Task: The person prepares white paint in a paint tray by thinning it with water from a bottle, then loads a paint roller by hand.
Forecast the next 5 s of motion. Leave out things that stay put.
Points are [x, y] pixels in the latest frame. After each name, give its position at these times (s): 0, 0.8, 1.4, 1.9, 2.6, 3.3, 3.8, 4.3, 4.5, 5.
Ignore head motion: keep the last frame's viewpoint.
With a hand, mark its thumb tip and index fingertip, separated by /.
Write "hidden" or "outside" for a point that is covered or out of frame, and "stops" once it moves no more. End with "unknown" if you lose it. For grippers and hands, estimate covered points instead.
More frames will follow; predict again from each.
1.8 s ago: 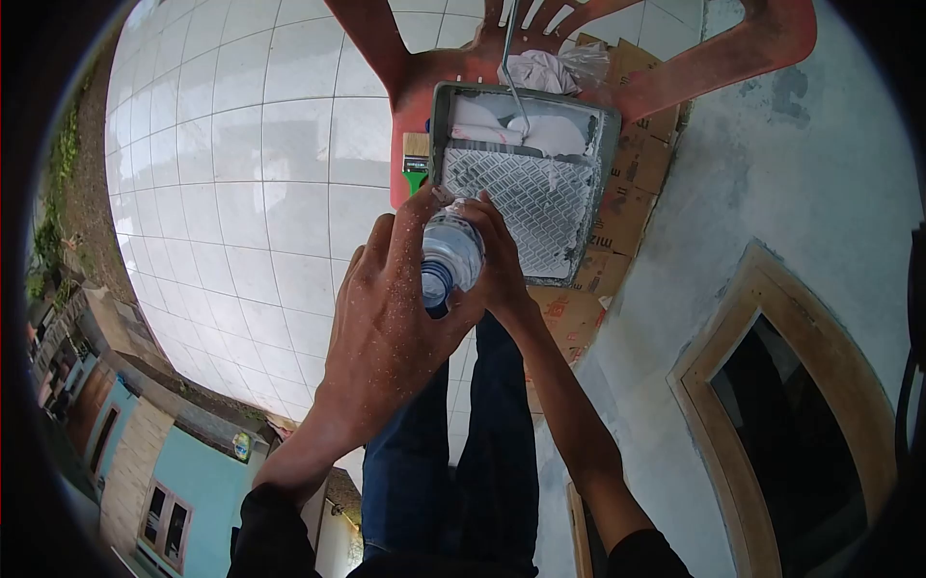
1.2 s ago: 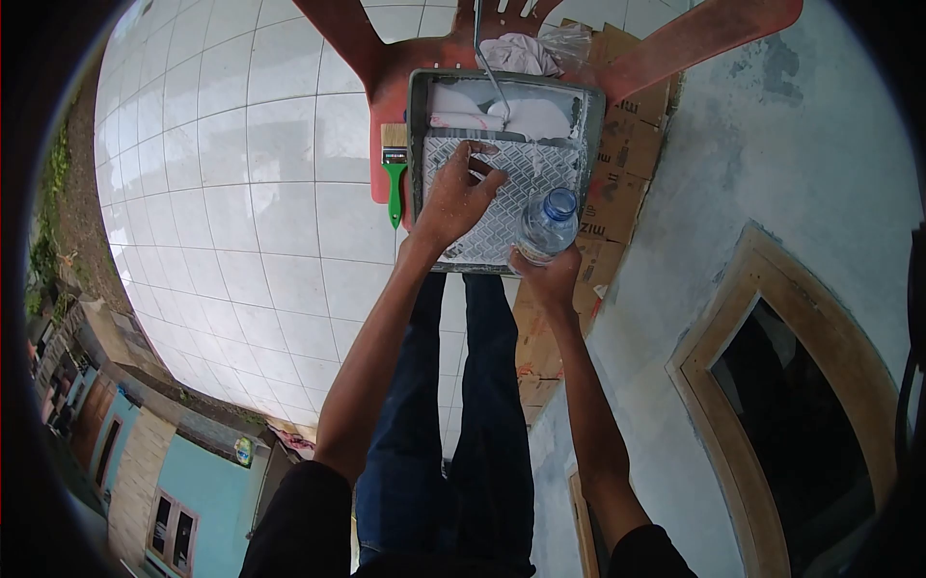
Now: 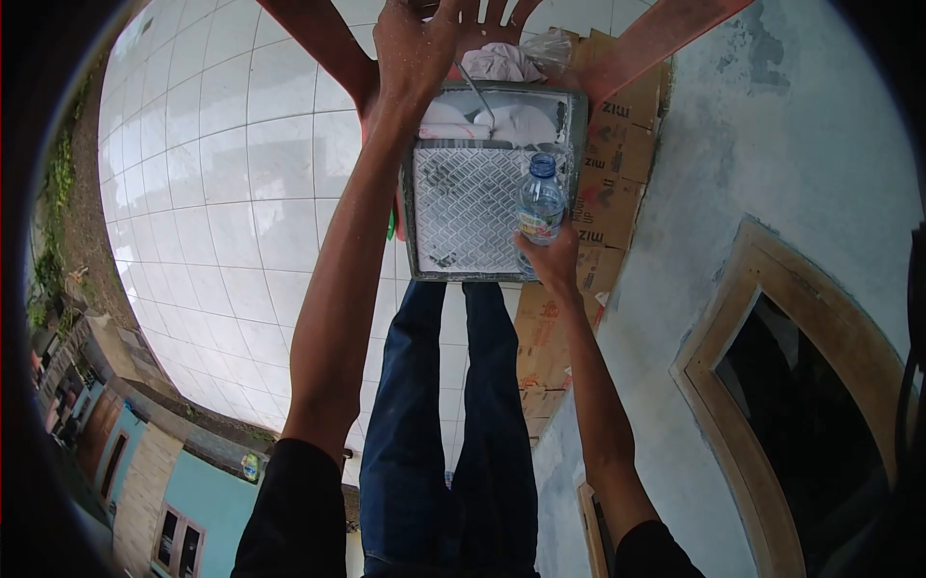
clear plastic water bottle: [540, 211] [540, 207] [541, 209] [544, 208] [553, 222] [619, 285] [615, 293] [579, 288] [563, 278] [552, 253]
long paint roller with orange handle: [466, 75] [463, 72] [465, 75] [463, 75] [465, 74] [461, 22] [474, 130] [431, 325] [413, 320] [437, 312]
left hand: outside outside outside outside outside outside [425, 140]/[429, 112] [418, 421]/[402, 374] [400, 416]/[403, 393] [421, 385]/[433, 377]
right hand: [514, 237]/[536, 208] [517, 236]/[538, 207] [518, 237]/[539, 209] [520, 235]/[543, 209] [523, 244]/[546, 217] [583, 277]/[625, 261] [580, 291]/[620, 271] [543, 291]/[579, 264] [527, 284]/[562, 255] [517, 259]/[552, 238]

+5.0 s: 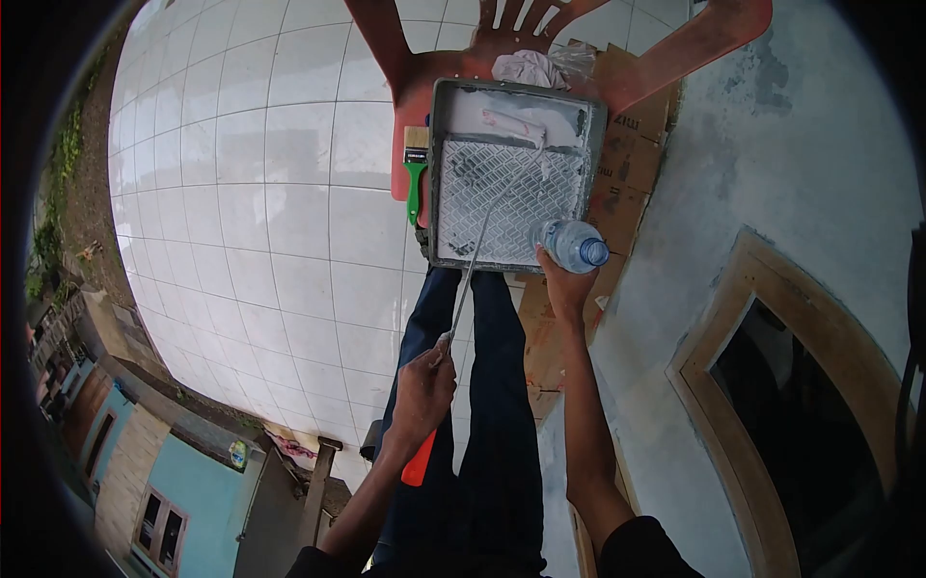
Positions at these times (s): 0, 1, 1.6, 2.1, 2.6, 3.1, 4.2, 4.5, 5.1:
clear plastic water bottle: [570, 244] [573, 250] [571, 254] [576, 256] [578, 254] [586, 249] [581, 260] [577, 265] [576, 273]
long paint roller with orange handle: [464, 289] [437, 285] [451, 289] [486, 289] [510, 288] [518, 282] [513, 284] [492, 305] [488, 303]
left hand: [445, 358]/[455, 352] [418, 373]/[409, 365] [434, 367]/[422, 354] [479, 378]/[469, 370] [505, 384]/[492, 377] [504, 371]/[505, 397] [502, 367]/[502, 389] [484, 393]/[487, 413] [477, 392]/[475, 415]
right hand: [538, 247]/[570, 230] [539, 254]/[572, 236] [540, 258]/[572, 240] [543, 258]/[578, 242] [547, 256]/[576, 242] [555, 251]/[579, 241] [552, 264]/[574, 255] [547, 272]/[572, 258] [546, 281]/[575, 263]

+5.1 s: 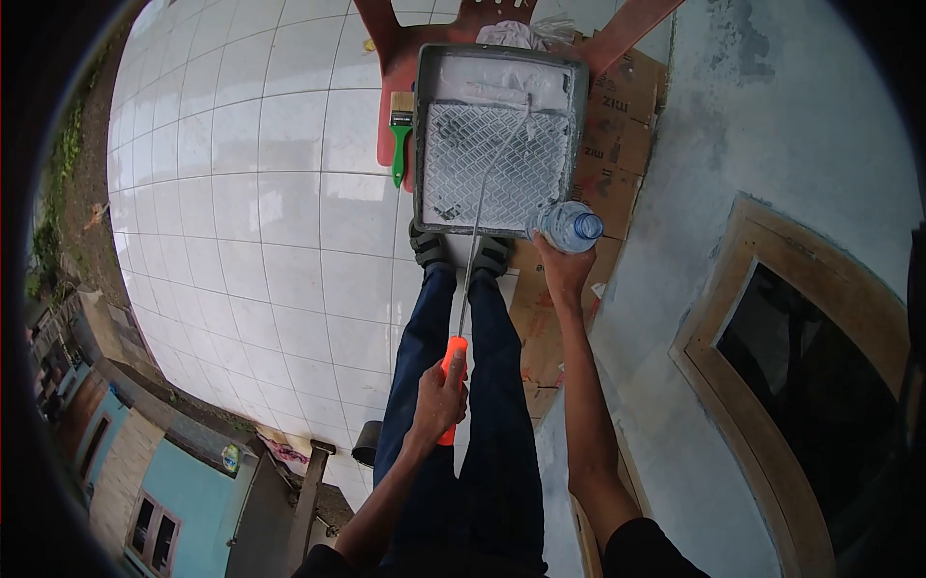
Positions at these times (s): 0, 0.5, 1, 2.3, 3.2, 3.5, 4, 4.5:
clear plastic water bottle: [566, 225] [567, 232] [565, 242] [562, 232] [556, 182] [554, 168] [558, 162] [562, 162]
long paint roller with orange handle: [472, 251] [500, 223] [475, 231] [496, 226] [454, 223] [443, 235] stops
left hand: [461, 350]/[460, 381] [484, 318]/[483, 353] [469, 324]/[474, 358] [488, 325]/[491, 361] [432, 322]/[431, 356] [418, 336]/[419, 373] [408, 336]/[405, 372] [404, 335]/[400, 372]
right hand: [534, 234]/[565, 216] [535, 237]/[569, 221] [535, 246]/[567, 231] [530, 238]/[563, 223] [531, 195]/[552, 181] [532, 178]/[564, 154] [536, 173]/[564, 161] [539, 175]/[565, 162]

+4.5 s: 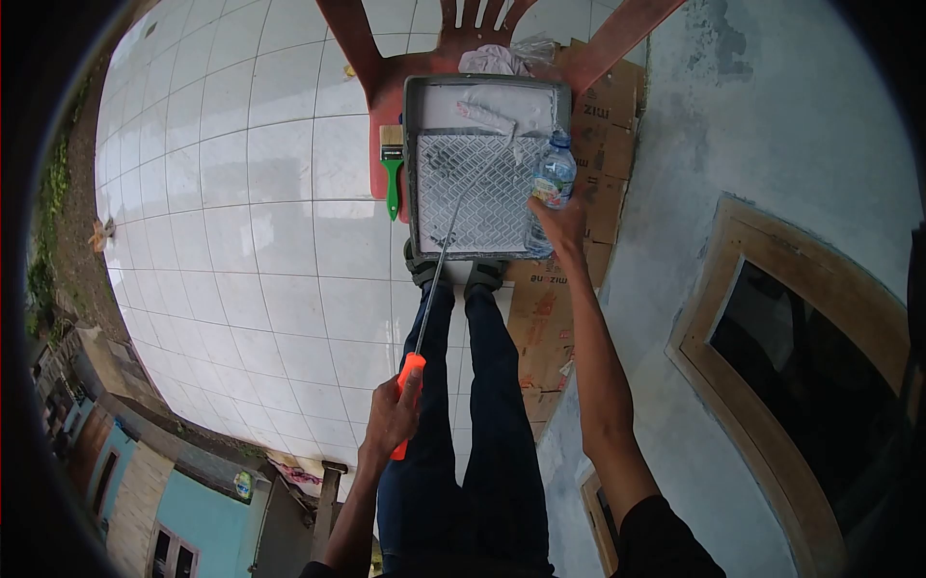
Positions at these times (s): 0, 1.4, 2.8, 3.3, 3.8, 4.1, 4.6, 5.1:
clear plastic water bottle: [550, 186] [553, 237] [569, 283] [576, 280] [565, 285] [565, 291] [578, 294] [572, 289]
long paint roller with orange handle: [438, 270] [447, 268] [475, 232] [531, 218] [545, 235] [569, 231] [567, 216] [517, 246]
left hand: [417, 367]/[415, 400] [445, 363]/[448, 397] [450, 348]/[443, 377] [505, 337]/[484, 368] [521, 359]/[497, 392] [557, 349]/[537, 387] [561, 340]/[544, 377] [504, 379]/[495, 411]
right hand: [530, 202]/[553, 185] [526, 245]/[549, 231] [529, 289]/[589, 266] [543, 286]/[601, 263] [532, 280]/[586, 266] [534, 288]/[589, 271] [546, 294]/[599, 276] [540, 288]/[591, 268]

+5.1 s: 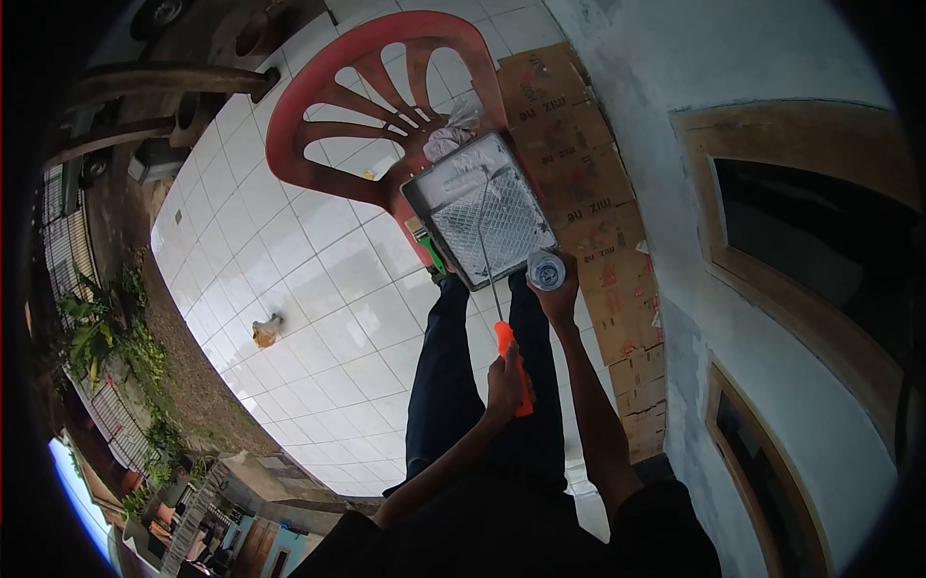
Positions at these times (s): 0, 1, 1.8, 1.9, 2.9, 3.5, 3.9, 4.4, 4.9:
clear plastic water bottle: [546, 270] [525, 246] [514, 218] [511, 217] [507, 208] [504, 207] [505, 203] stops
long paint roller with orange handle: [488, 267] [471, 263] [457, 276] [454, 280] [442, 271] [450, 278] [468, 274] [492, 272] [501, 269]
left hand: [510, 340]/[522, 362] [482, 343]/[489, 364] [461, 355]/[463, 376] [456, 360]/[457, 381] [429, 343]/[427, 362] [442, 355]/[443, 374] [470, 350]/[473, 370] [509, 345]/[516, 366] [524, 343]/[531, 360]
right hand: [528, 279]/[549, 252] [516, 261]/[531, 237] [501, 236]/[516, 218] [499, 235]/[514, 219] [495, 233]/[510, 217] [491, 233]/[506, 217] [492, 229]/[509, 214] [502, 230]/[518, 210] [507, 228]/[523, 206]

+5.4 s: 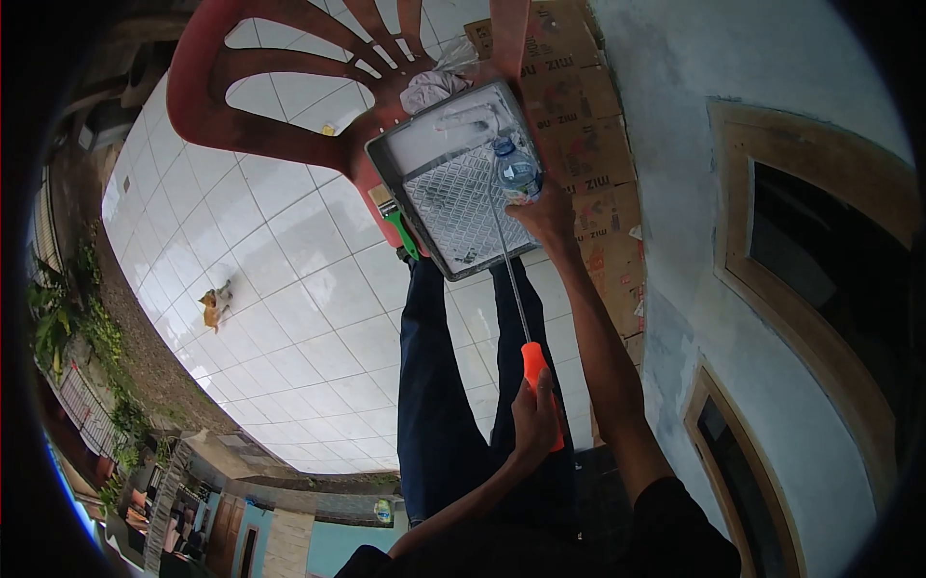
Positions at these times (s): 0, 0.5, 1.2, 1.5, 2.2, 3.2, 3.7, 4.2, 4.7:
clear plastic water bottle: [517, 172] [514, 177] [562, 259] [571, 280] [544, 240] [532, 234] stops
long paint roller with orange handle: [509, 266] [506, 259] [497, 261] [490, 267] hidden [416, 241] [452, 268] [508, 274] [492, 279]
left hand: [543, 371]/[551, 389] [541, 359]/[548, 377] [499, 372]/[507, 394] [482, 376]/[479, 392] unknown
right hand: [508, 210]/[533, 183] [505, 210]/[526, 186] [539, 256]/[582, 245] [556, 274]/[589, 274] [537, 234]/[559, 239] [523, 232]/[545, 237] [512, 261]/[518, 267] [512, 380]/[502, 365] [496, 389]/[515, 368]

